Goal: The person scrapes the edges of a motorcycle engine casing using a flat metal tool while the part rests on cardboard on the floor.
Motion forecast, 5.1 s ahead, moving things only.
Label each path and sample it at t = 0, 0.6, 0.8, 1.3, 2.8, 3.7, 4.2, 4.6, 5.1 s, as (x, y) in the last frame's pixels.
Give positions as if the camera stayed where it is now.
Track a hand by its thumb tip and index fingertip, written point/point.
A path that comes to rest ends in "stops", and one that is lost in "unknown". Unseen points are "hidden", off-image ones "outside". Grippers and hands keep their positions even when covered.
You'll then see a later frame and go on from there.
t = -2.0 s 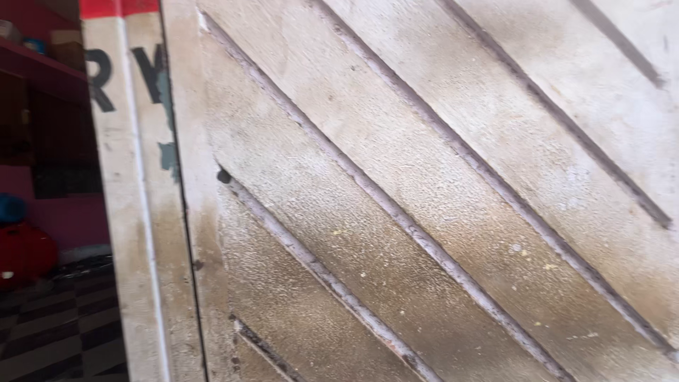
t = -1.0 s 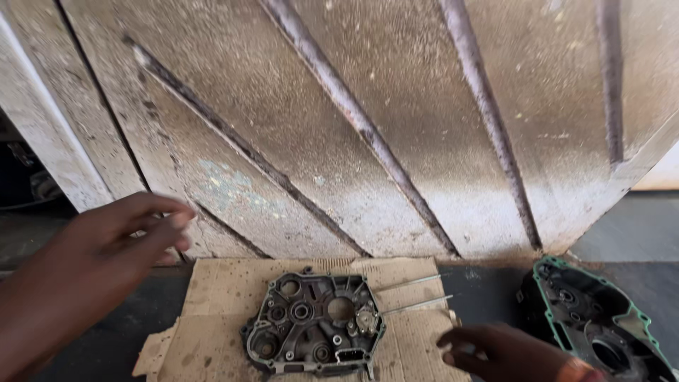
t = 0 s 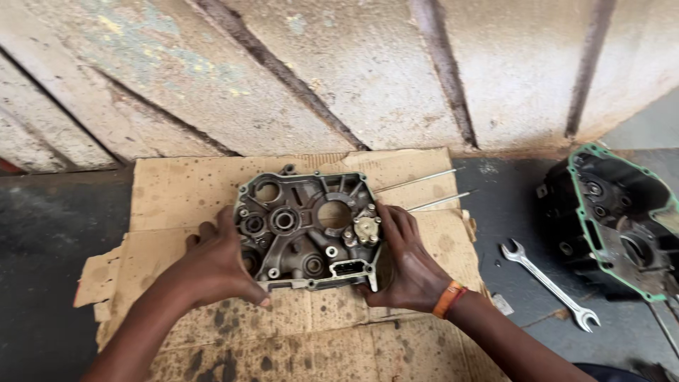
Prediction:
grey engine casing half with bearings and studs: (308, 230) (293, 245) (296, 245) (293, 247) (293, 247) (291, 245) (274, 238) stops
left hand: (266, 305)/(219, 206) (250, 310)/(214, 227) (257, 307)/(221, 223) (285, 295)/(276, 243) (153, 232)/(147, 227) (254, 317)/(227, 217) (239, 304)/(219, 205) (238, 308)/(229, 216) (236, 307)/(228, 220)
right hand: (358, 294)/(380, 197) (342, 304)/(359, 217) (344, 306)/(359, 216) (372, 244)/(369, 226) (352, 256)/(367, 202) (346, 309)/(349, 210) (326, 299)/(330, 206) (469, 267)/(462, 259) (487, 336)/(487, 320)

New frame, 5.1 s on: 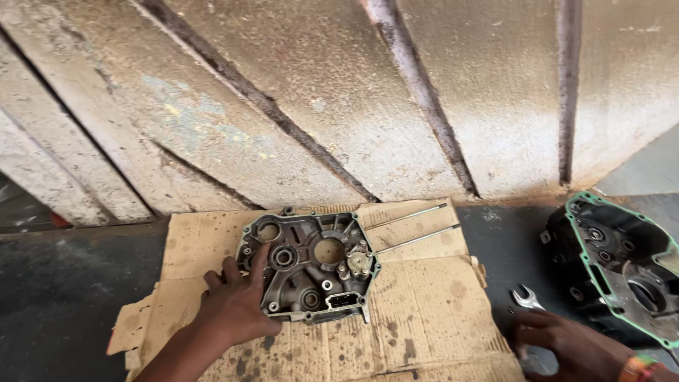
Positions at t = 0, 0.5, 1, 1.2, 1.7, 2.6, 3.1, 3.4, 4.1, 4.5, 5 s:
flat metal scraper: hidden (547, 364) (514, 207) (412, 211) (411, 247) (401, 242) (387, 236) (380, 234) (397, 232) (392, 233) (383, 238)
left hand: (272, 335)/(262, 244) (270, 334)/(261, 244) (282, 329)/(257, 237) (282, 328)/(253, 234) (301, 314)/(235, 238) (311, 321)/(262, 230) (314, 317)/(264, 234) (312, 321)/(265, 236) (319, 306)/(267, 242) (324, 319)/(279, 236) (324, 320)/(280, 236)
right hand: (525, 371)/(524, 354) (555, 366)/(545, 347) (487, 264)/(486, 239) (385, 239)/(386, 231) (386, 272)/(388, 264) (376, 270)/(381, 262) (372, 268)/(376, 262) (372, 271)/(381, 266) (376, 264)/(382, 260) (371, 266)/(375, 261) (368, 267)/(374, 265)

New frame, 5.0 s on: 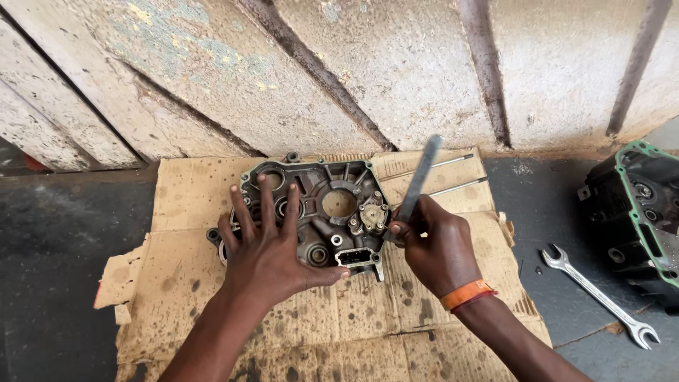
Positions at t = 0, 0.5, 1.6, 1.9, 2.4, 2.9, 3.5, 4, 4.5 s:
flat metal scraper: (415, 188) (415, 187) (419, 182) (423, 180) (426, 180) (415, 185) (413, 194) stops
left hand: (343, 280)/(290, 184) (345, 276)/(287, 185) (350, 280)/(344, 205) (288, 265)/(235, 194) (274, 267)/(207, 224) (381, 272)/(355, 219) (382, 287)/(343, 222) (369, 289)/(340, 230) (376, 290)/(338, 225)
right hand: (396, 221)/(403, 219) (394, 223)/(402, 221) (395, 219)/(405, 219) (394, 216)/(405, 215) (394, 215)/(404, 215) (394, 223)/(401, 222) (391, 230)/(397, 224) (394, 230)/(406, 227) (396, 237)/(403, 227)

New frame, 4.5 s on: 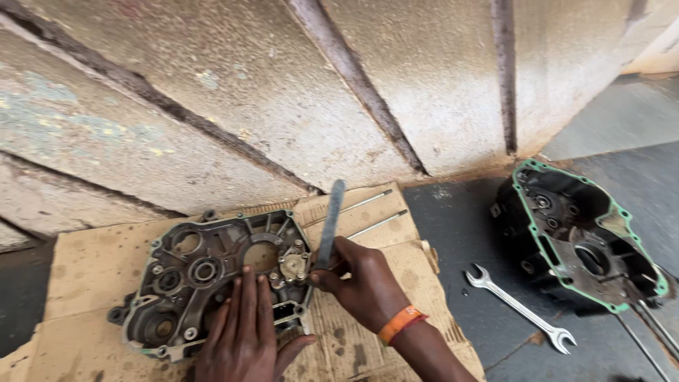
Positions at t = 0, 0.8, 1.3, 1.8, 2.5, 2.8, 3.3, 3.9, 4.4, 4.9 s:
flat metal scraper: (328, 231) (323, 239) (318, 249) (320, 251) (319, 246) (316, 246) (334, 236) (341, 226) (333, 232) (330, 243)
right hand: (313, 281)/(319, 270) (312, 284)/(320, 278) (310, 283)/(310, 274) (314, 280)/(313, 276) (312, 280)/(313, 270) (308, 282)/(308, 270) (316, 275)/(324, 275) (316, 277)/(322, 275) (311, 286)/(320, 284) (310, 293)/(318, 288)

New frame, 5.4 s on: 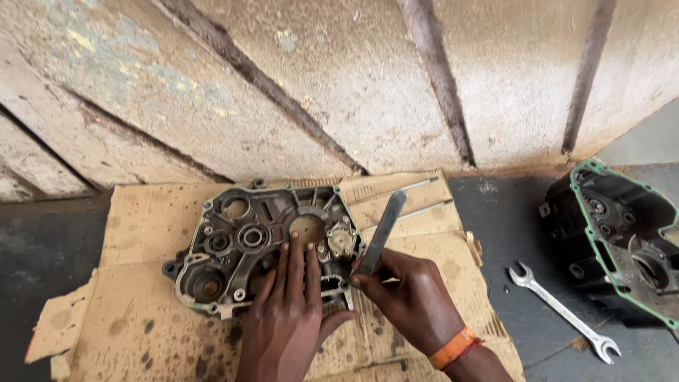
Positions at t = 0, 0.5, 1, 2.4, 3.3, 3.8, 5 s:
flat metal scraper: (380, 237) (378, 242) (383, 239) (381, 246) (387, 220) (372, 230) (392, 241)
right hand: (359, 278)/(359, 267) (355, 289)/(360, 283) (355, 282)/(362, 276) (357, 286)/(364, 280) (360, 266)/(365, 258) (352, 280)/(354, 266) (372, 272)/(366, 264)

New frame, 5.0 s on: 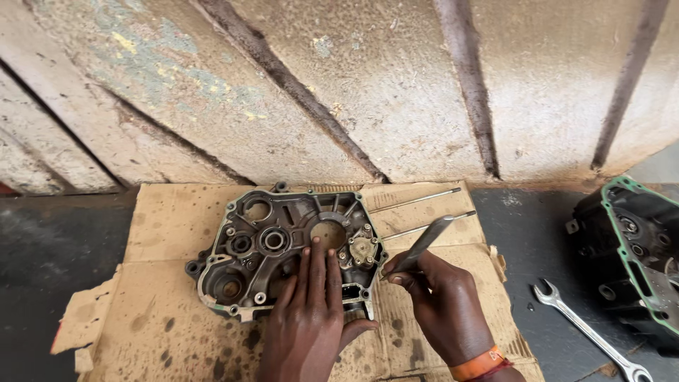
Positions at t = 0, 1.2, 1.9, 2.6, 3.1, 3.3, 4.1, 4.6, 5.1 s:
flat metal scraper: (418, 247) (409, 225) (406, 228) (409, 232) (411, 225) (419, 221) stops
right hand: (396, 278)/(391, 269) (393, 256)/(394, 252) (394, 257)/(392, 254) (395, 256)/(393, 252) (397, 251)/(397, 247) (397, 247)/(400, 244) (396, 243)/(398, 238) (401, 246)/(398, 242) (396, 252)/(398, 249)

